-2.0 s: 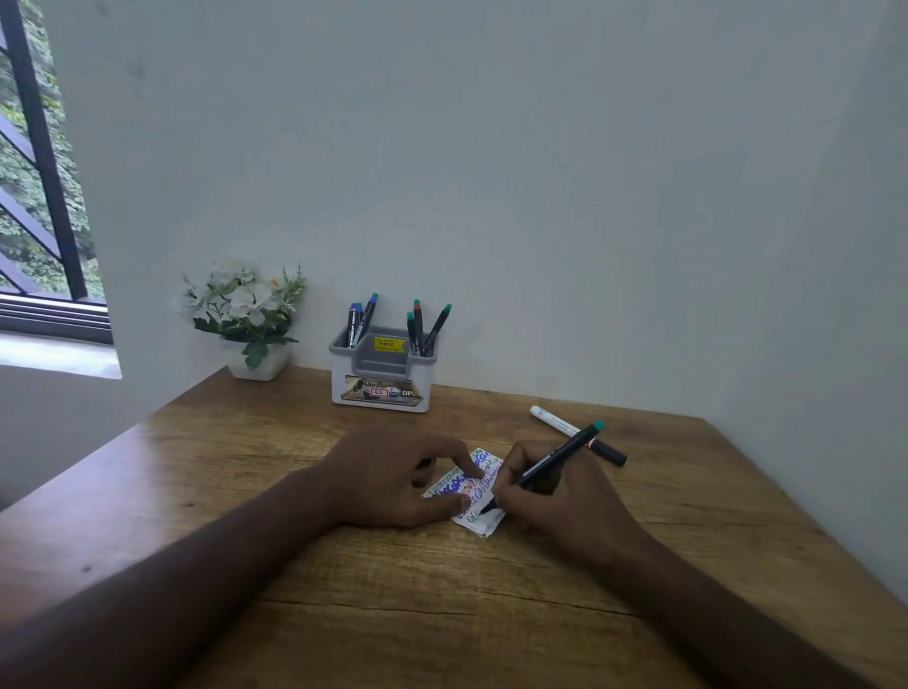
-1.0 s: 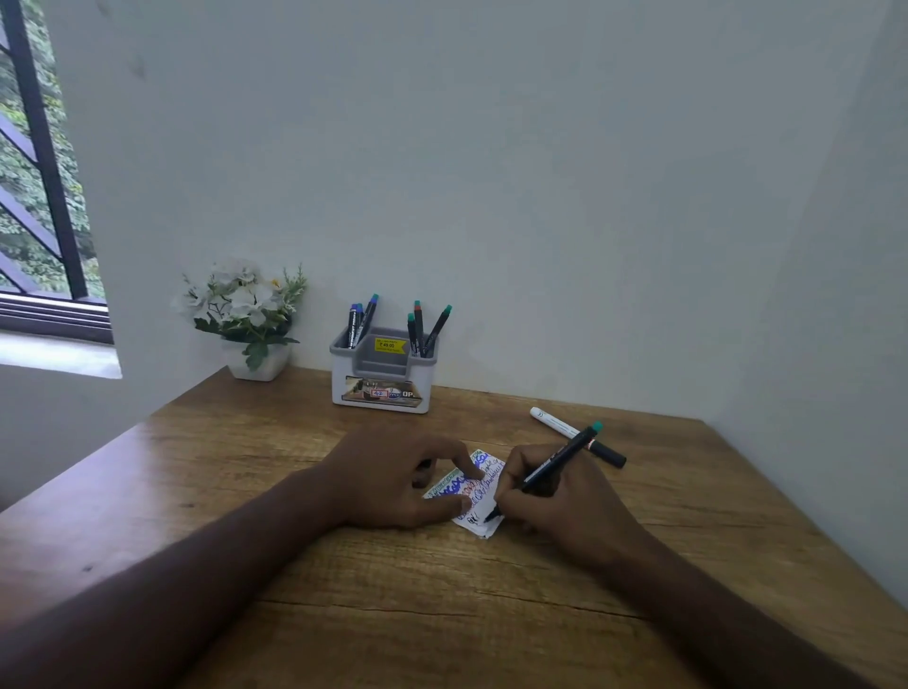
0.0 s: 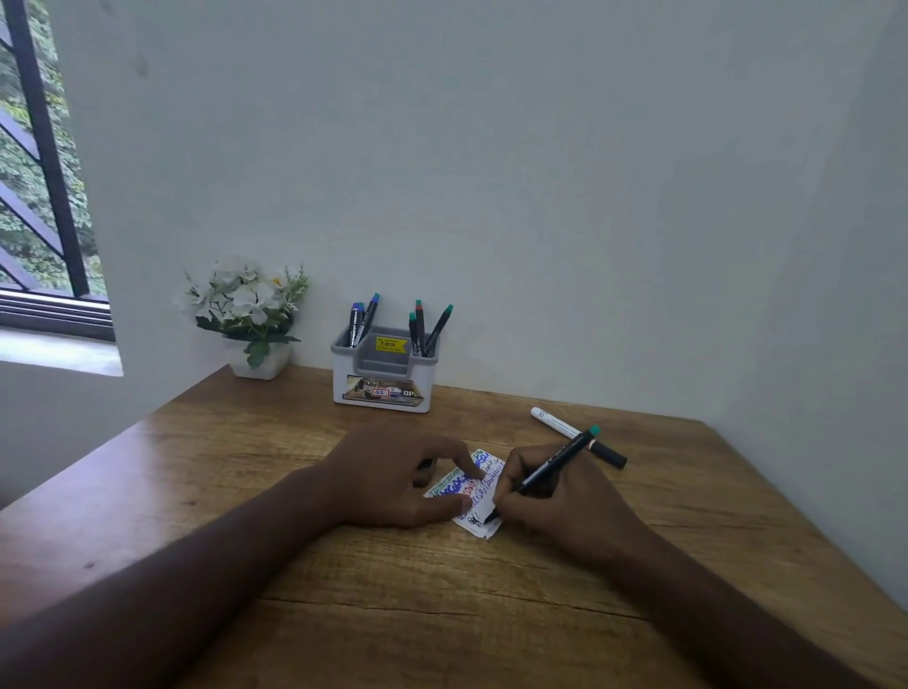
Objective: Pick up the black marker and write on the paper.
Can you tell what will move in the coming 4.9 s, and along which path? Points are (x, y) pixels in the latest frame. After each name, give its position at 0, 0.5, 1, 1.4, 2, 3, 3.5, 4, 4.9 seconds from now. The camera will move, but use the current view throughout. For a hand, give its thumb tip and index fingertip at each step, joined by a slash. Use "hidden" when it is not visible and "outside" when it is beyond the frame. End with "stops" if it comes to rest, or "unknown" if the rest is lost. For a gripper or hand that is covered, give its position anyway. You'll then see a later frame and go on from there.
black marker with green end: (546, 469) (539, 471) (542, 470) (542, 470) (546, 464) (553, 460) (551, 459) (554, 458) (578, 435)
left hand: (471, 497)/(478, 465) (470, 495)/(478, 463) (469, 496)/(477, 463) (470, 495)/(477, 464) (470, 495)/(478, 462) (469, 497)/(478, 464) (469, 497)/(476, 466) (469, 497)/(476, 465) (457, 449)/(477, 458)
right hand: (491, 496)/(494, 499) (490, 491)/(490, 491) (491, 491)/(492, 489) (493, 489)/(493, 489) (493, 482)/(495, 485) (499, 476)/(501, 483) (502, 474)/(504, 481) (505, 473)/(506, 481) (559, 430)/(539, 422)

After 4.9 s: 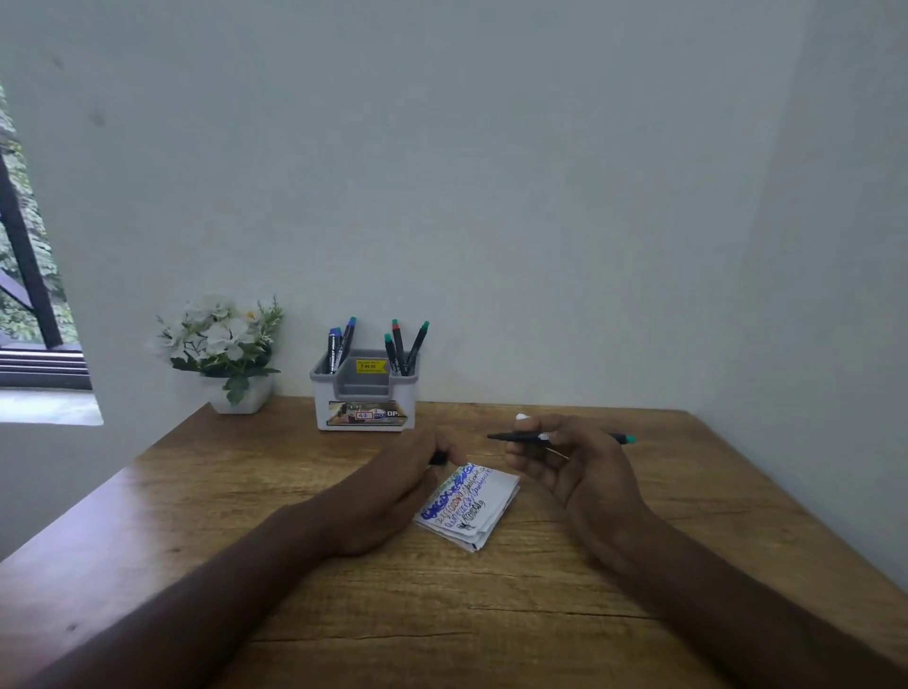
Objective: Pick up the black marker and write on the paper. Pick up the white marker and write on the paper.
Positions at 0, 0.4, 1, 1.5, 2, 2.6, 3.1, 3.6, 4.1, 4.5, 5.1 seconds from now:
black marker with green end: (559, 439) (540, 441) (495, 476) (498, 457) (357, 358) (334, 334) (348, 338) stops
white marker: (525, 418) (525, 418) (525, 418) (525, 418) (525, 418) (525, 418) (525, 418) (580, 428) (567, 385) (486, 439) (503, 423)
left hand: (443, 465)/(462, 472) (441, 456)/(460, 456) (456, 483)/(473, 462) (461, 466)/(478, 444) (365, 358)/(367, 354) (340, 354)/(327, 356) (397, 418)/(397, 403) (468, 474)/(476, 469) (460, 464)/(466, 434) (473, 463)/(487, 442) (479, 464)/(485, 444)
right hand: (541, 436)/(520, 430) (517, 444)/(513, 439) (476, 481)/(478, 469) (471, 463)/(478, 451) (477, 463)/(481, 461) (480, 463)/(482, 473) (496, 454)/(494, 453) (580, 442)/(566, 427) (539, 408)/(545, 399) (480, 454)/(476, 445) (485, 449)/(471, 447)

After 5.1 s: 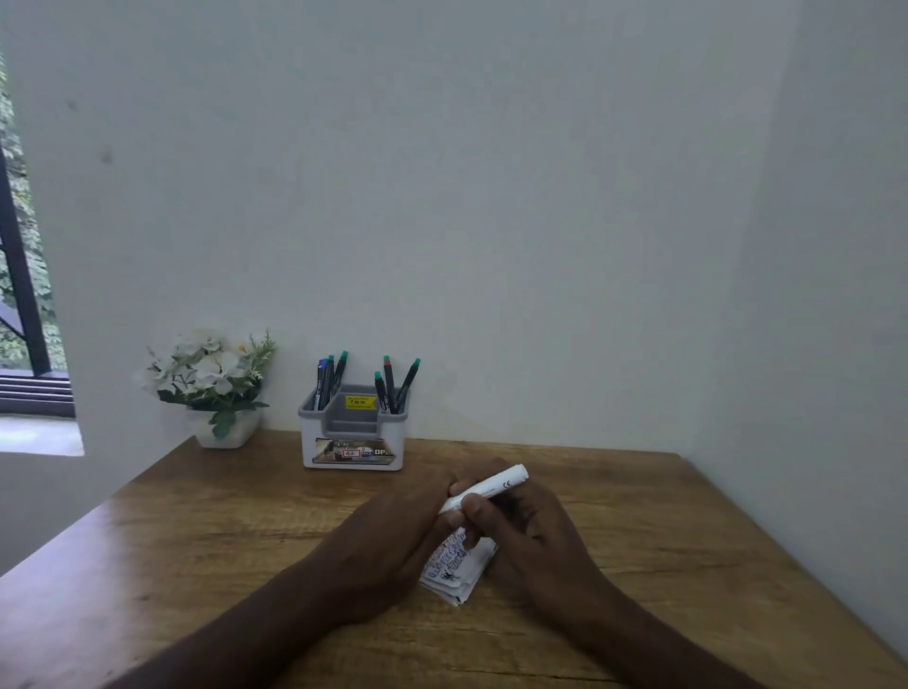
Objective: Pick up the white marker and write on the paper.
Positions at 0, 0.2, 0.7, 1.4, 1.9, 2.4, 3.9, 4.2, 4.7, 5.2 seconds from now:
white marker: (474, 493) (474, 493) (538, 476) (527, 509) (526, 509) (532, 503) (527, 500) (533, 499) (587, 458) (526, 516)
left hand: (463, 511)/(472, 488) (463, 506)/(477, 485) (468, 562)/(463, 501) (469, 576)/(464, 508) (470, 575)/(463, 507) (469, 576)/(462, 508) (468, 573)/(463, 509) (469, 575)/(462, 509) (458, 534)/(459, 507) (452, 565)/(461, 508)
right hand: (470, 495)/(456, 493) (471, 494)/(456, 494) (505, 495)/(511, 484) (489, 530)/(491, 532) (488, 529)/(490, 531) (494, 520)/(496, 526) (491, 516)/(495, 515) (500, 517)/(500, 522) (544, 459)/(541, 463) (486, 544)/(489, 552)

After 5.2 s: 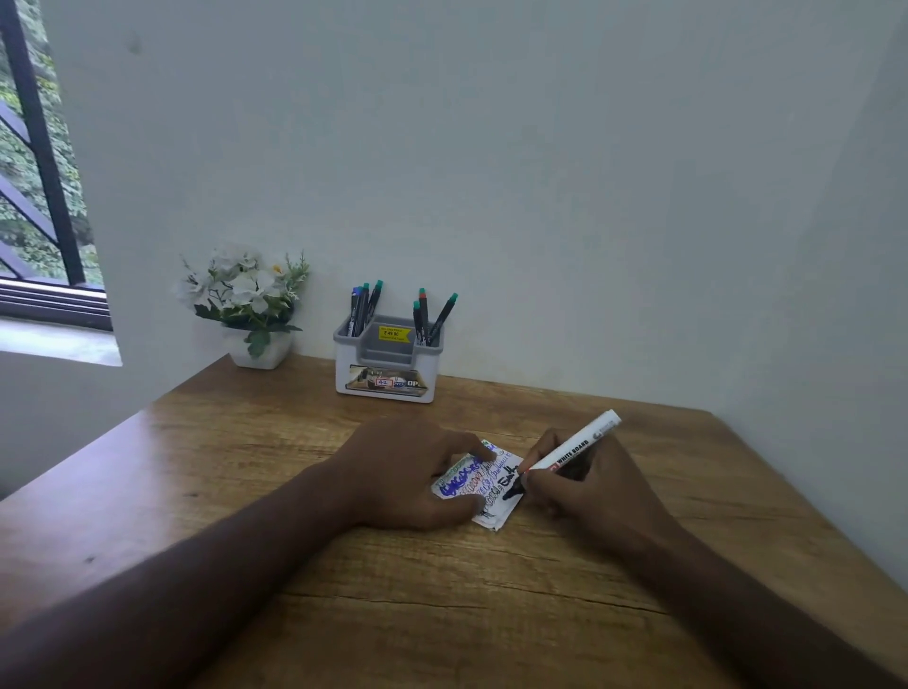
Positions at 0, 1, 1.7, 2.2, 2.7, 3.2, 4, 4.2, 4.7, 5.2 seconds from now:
white marker: (565, 453) (552, 461) (555, 463) (560, 458) (570, 451) (563, 455) (570, 451) (570, 451) (575, 447) (584, 440)
right hand: (523, 476)/(526, 483) (507, 477)/(514, 475) (512, 480)/(517, 479) (514, 474)/(519, 476) (524, 466)/(529, 476) (516, 467)/(521, 473) (526, 462)/(531, 467) (524, 463)/(529, 469) (528, 458)/(534, 463) (540, 449)/(543, 456)

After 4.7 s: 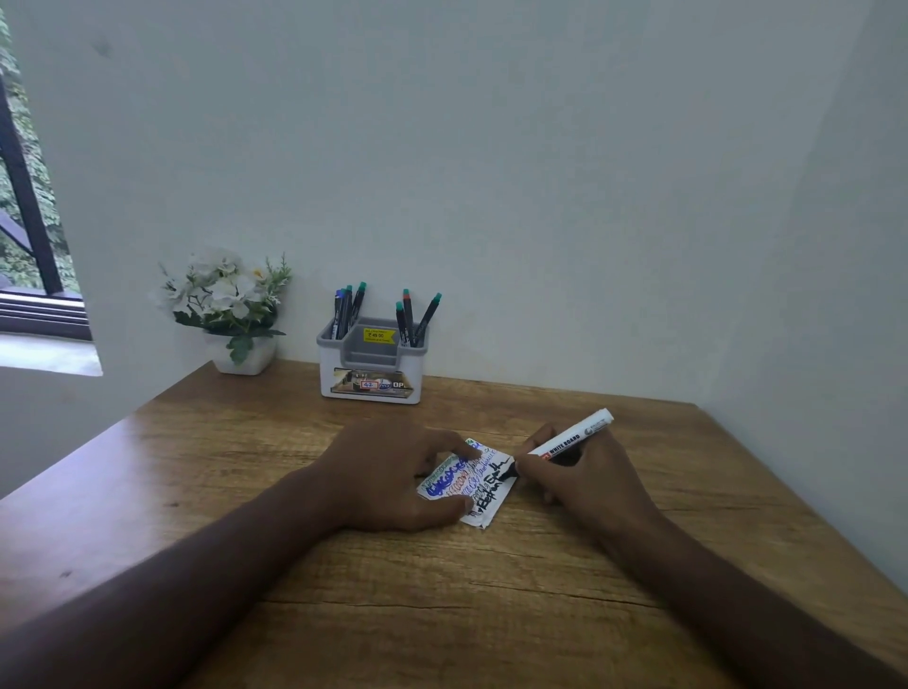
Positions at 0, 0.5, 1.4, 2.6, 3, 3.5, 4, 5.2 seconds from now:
white marker: (559, 443) (568, 435) (609, 410) (533, 420) (513, 424) (499, 420) (371, 313) (375, 307)
left hand: (475, 496)/(482, 439) (475, 495)/(482, 439) (469, 474)/(480, 442) (449, 435)/(467, 405) (454, 441)/(472, 410) (461, 445)/(478, 423) (390, 328)/(377, 311) (463, 489)/(445, 455)
right hand: (513, 456)/(520, 460) (525, 446)/(528, 453) (562, 413)/(570, 422) (536, 415)/(530, 415) (525, 420)/(520, 418) (509, 417)/(501, 419) (503, 421)/(516, 419) (511, 470)/(519, 470)

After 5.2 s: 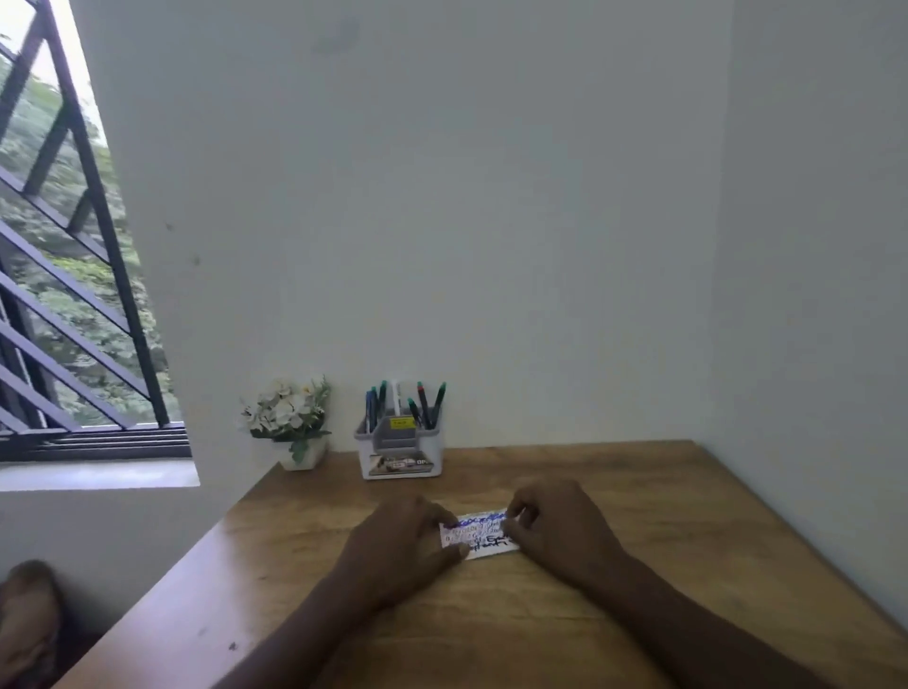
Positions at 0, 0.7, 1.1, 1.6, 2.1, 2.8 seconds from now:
left hand: (468, 543)/(457, 517) (467, 522)/(469, 488) (469, 532)/(473, 492) (454, 524)/(454, 488) (440, 527)/(435, 489) (440, 527)/(434, 486)
right hand: (507, 523)/(516, 523) (508, 515)/(514, 483) (498, 514)/(509, 478) (513, 508)/(520, 475) (527, 510)/(544, 484) (529, 520)/(545, 485)

